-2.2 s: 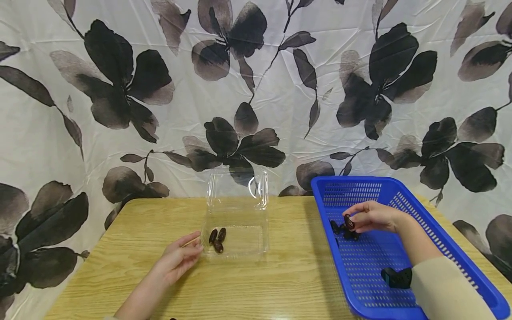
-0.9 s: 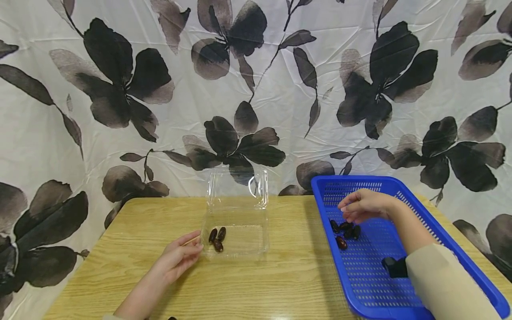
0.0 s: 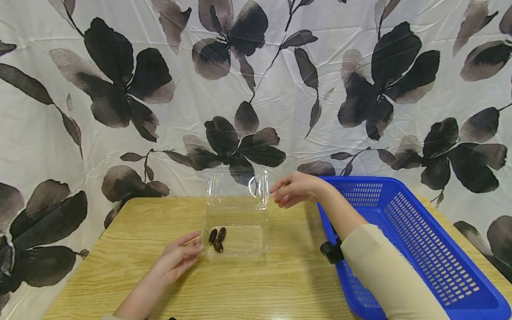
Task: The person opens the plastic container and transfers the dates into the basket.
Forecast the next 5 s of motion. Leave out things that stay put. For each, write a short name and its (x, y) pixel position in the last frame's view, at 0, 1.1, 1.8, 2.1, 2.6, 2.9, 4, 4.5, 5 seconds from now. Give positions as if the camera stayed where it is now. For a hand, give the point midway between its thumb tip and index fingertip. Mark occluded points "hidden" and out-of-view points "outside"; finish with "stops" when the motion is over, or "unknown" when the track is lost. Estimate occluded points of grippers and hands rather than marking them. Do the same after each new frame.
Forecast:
dark brown date: (222, 235) (222, 235) (223, 235) (223, 237) (223, 206) (242, 188) (341, 208) (348, 234) (351, 248)
right hand: (266, 195) (218, 229) (216, 236) (213, 232) (216, 200) (234, 182) (329, 202) (343, 235) (341, 234)

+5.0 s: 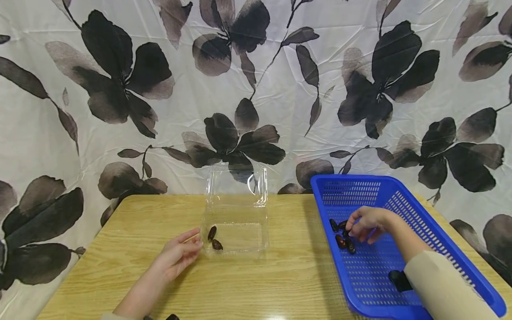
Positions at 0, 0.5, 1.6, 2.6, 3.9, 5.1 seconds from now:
reddish-brown date: (217, 244) (217, 244) (217, 244) (219, 246) (228, 205) (295, 192)
right hand: (340, 232) (310, 191) (215, 235) (209, 244) (219, 199) (285, 186)

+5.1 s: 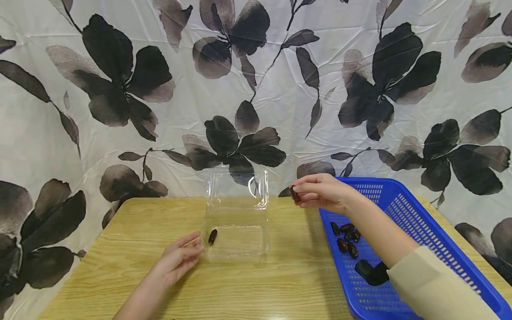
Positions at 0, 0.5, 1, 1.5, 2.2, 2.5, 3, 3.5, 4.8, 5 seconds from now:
reddish-brown date: (295, 194) (325, 202) (345, 215) (356, 228) (362, 251) stops
right hand: (285, 188) (314, 195) (335, 208) (343, 218) (355, 240) (354, 235) (334, 198) (293, 187) (210, 229) (207, 230)

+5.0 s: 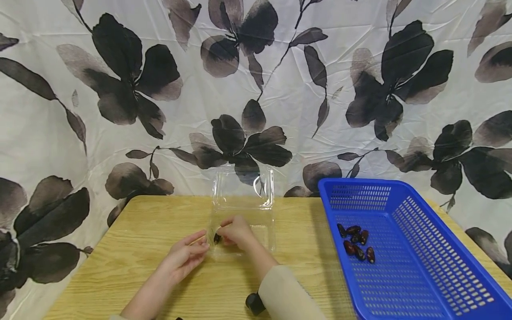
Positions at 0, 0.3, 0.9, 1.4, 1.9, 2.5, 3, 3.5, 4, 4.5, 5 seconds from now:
dark brown date: (218, 236) (216, 245) (216, 246) (215, 242) (218, 230) (221, 217) (231, 196) (255, 185) (297, 180) (337, 190) (362, 206)
right hand: (212, 229) (210, 235) (208, 240) (207, 235) (210, 224) (215, 210) (225, 189) (249, 175) (292, 174) (328, 182) (353, 197)

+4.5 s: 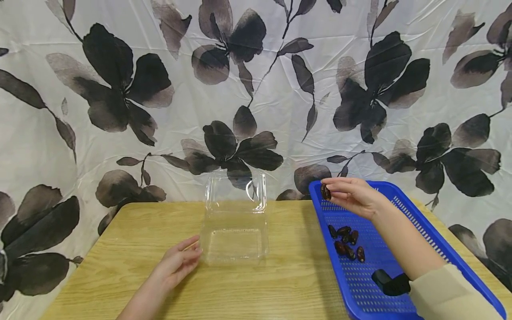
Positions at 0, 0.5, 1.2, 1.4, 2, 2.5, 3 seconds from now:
dark brown date: (326, 191) (351, 206) (364, 223) (367, 227) (373, 240) (374, 245) (367, 251)
right hand: (317, 183) (342, 197) (353, 215) (355, 218) (362, 233) (363, 238) (362, 231)

